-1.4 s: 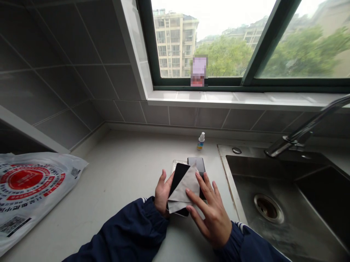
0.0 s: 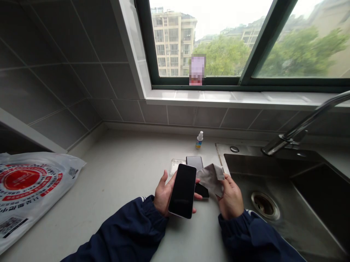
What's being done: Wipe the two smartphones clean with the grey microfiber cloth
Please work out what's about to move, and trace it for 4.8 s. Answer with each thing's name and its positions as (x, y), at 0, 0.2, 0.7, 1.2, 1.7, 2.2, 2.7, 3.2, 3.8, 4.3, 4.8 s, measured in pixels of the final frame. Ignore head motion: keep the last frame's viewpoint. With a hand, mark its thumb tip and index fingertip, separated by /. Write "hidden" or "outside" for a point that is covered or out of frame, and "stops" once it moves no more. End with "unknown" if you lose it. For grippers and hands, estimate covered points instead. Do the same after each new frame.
lilac smartphone: (183, 191) (183, 191) (181, 186) (180, 183) (177, 184) (181, 190) (181, 193) (181, 193) (178, 190) (181, 198) (178, 188)
grey microfiber cloth: (212, 179) (211, 180) (207, 181) (203, 184) (203, 185) (208, 182) (188, 185) (188, 185) (183, 202) (195, 179) (185, 198)
left hand: (167, 170)/(190, 170) (167, 170)/(190, 169) (165, 168)/(184, 165) (168, 169)/(180, 163) (171, 170)/(189, 170) (176, 173)/(193, 173) (177, 176)/(184, 168) (177, 176)/(186, 171) (175, 175)/(184, 167) (180, 179)/(189, 172) (175, 173)/(189, 172)
right hand: (218, 174)/(217, 174) (217, 175)/(215, 174) (214, 177)/(212, 177) (211, 180)/(208, 180) (210, 180)/(208, 182) (218, 176)/(214, 175) (196, 200)/(186, 187) (197, 198)/(188, 186) (186, 226)/(176, 213) (197, 196)/(191, 179) (189, 215)/(179, 206)

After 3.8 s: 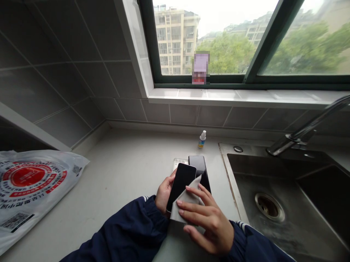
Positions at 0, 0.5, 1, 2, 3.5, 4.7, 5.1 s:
lilac smartphone: (180, 189) (183, 198) (180, 188) (180, 187) (181, 186) (186, 177) (179, 177)
grey microfiber cloth: (185, 202) (198, 179) (188, 198) (206, 189) (181, 202) (203, 213) (188, 225)
left hand: (178, 174)/(187, 166) (183, 178)/(192, 171) (178, 173)/(192, 172) (174, 171)/(190, 169) (171, 172)/(181, 164) (173, 173)/(186, 166) (166, 167)/(189, 172)
right hand: (189, 226)/(178, 212) (199, 196)/(193, 178) (191, 215)/(182, 206) (212, 181)/(207, 178) (187, 212)/(177, 201) (198, 189)/(192, 190) (187, 208)/(185, 214)

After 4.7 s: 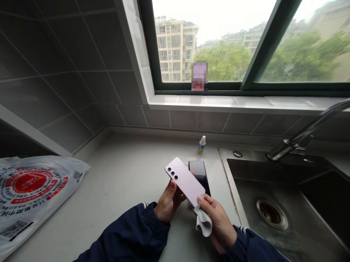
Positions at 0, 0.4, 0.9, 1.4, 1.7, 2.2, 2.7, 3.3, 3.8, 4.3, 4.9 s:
lilac smartphone: (186, 183) (179, 183) (183, 193) (184, 193) (184, 197) (185, 198) (186, 199) (184, 193) (186, 199) stops
grey microfiber cloth: (203, 221) (188, 233) (216, 182) (188, 183) (191, 181) (191, 181) (191, 189) (187, 197) (194, 181) (193, 181) (188, 192)
left hand: (173, 179)/(186, 171) (166, 173)/(189, 178) (174, 176)/(196, 186) (176, 178)/(194, 176) (178, 180)/(196, 178) (179, 181)/(195, 177) (178, 182)/(195, 178) (175, 178)/(193, 177) (182, 185)/(196, 179) (183, 189)/(194, 179) (178, 182)/(195, 180)
right hand: (198, 196)/(192, 196) (187, 215)/(185, 221) (219, 178)/(217, 173) (185, 202)/(188, 179) (187, 201)/(189, 179) (187, 201)/(189, 179) (189, 201)/(185, 182) (184, 209)/(176, 192) (191, 198)/(194, 177) (194, 197)/(196, 177) (186, 207)/(181, 188)

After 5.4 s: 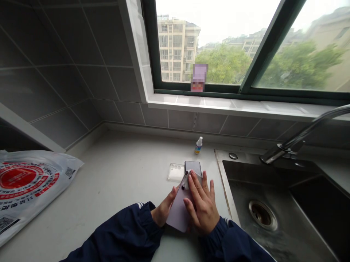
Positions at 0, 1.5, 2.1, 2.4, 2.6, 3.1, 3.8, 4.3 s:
lilac smartphone: (181, 202) (181, 202) (180, 200) (180, 196) (179, 194) (179, 198) stops
grey microfiber cloth: (193, 183) (190, 183) (186, 189) (182, 195) (179, 199) (186, 189) stops
left hand: (175, 185)/(191, 179) (175, 184)/(193, 182) (175, 182)/(190, 179) (173, 179)/(191, 179) (170, 177)/(190, 179) (172, 179)/(190, 177) (174, 181)/(191, 177) (172, 179)/(191, 177)
right hand: (188, 197)/(190, 177) (187, 198)/(187, 178) (183, 204)/(180, 183) (179, 210)/(174, 190) (177, 215)/(170, 196) (183, 204)/(180, 183) stops

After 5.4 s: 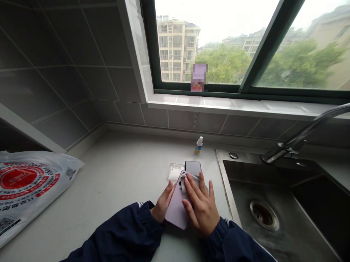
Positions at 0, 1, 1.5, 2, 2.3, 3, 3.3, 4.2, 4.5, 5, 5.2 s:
lilac smartphone: (180, 200) (179, 198) (180, 202) (179, 200) (179, 195) (177, 190) (179, 197) (180, 204) (180, 203) (180, 198) (180, 195)
grey microfiber cloth: (189, 183) (182, 193) (188, 183) (185, 190) (180, 198) (181, 199) (190, 181) (189, 182) (187, 183) (182, 197) (182, 201)
left hand: (172, 179)/(191, 178) (172, 176)/(190, 176) (174, 180)/(193, 178) (173, 178)/(191, 177) (171, 176)/(191, 178) (163, 174)/(184, 173) (167, 179)/(187, 174) (173, 186)/(191, 179) (173, 185)/(193, 180) (171, 180)/(189, 182) (168, 177)/(187, 178)
right hand: (187, 198)/(186, 178) (181, 207)/(175, 189) (186, 199)/(187, 178) (183, 206)/(178, 185) (179, 214)/(171, 196) (180, 212)/(170, 198) (188, 197)/(187, 177) (188, 200)/(187, 178) (185, 202)/(183, 181) (180, 211)/(171, 194) (179, 215)/(167, 200)

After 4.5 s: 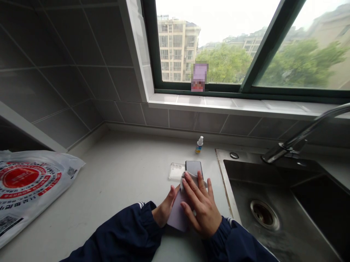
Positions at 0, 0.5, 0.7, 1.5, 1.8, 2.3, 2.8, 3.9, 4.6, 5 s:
lilac smartphone: (180, 202) (181, 197) (181, 195) (168, 180) (173, 184) (180, 200) (181, 203) (180, 198) (180, 201) (178, 193)
grey microfiber cloth: (188, 183) (183, 196) (183, 200) (183, 199) (182, 193) (192, 185) (189, 186) (183, 195) (186, 188) (179, 202)
left hand: (174, 185)/(193, 180) (171, 179)/(190, 182) (169, 177)/(187, 177) (152, 169)/(175, 170) (158, 171)/(178, 169) (170, 181)/(190, 176) (174, 190)/(190, 176) (169, 182)/(189, 177) (171, 184)/(191, 177) (165, 175)/(186, 176)
right hand: (186, 202)/(183, 181) (181, 210)/(172, 193) (179, 214)/(168, 199) (182, 209)/(173, 199) (181, 208)/(177, 187) (190, 197)/(194, 175) (187, 202)/(188, 179) (181, 207)/(177, 187) (185, 202)/(183, 182) (178, 216)/(170, 198)

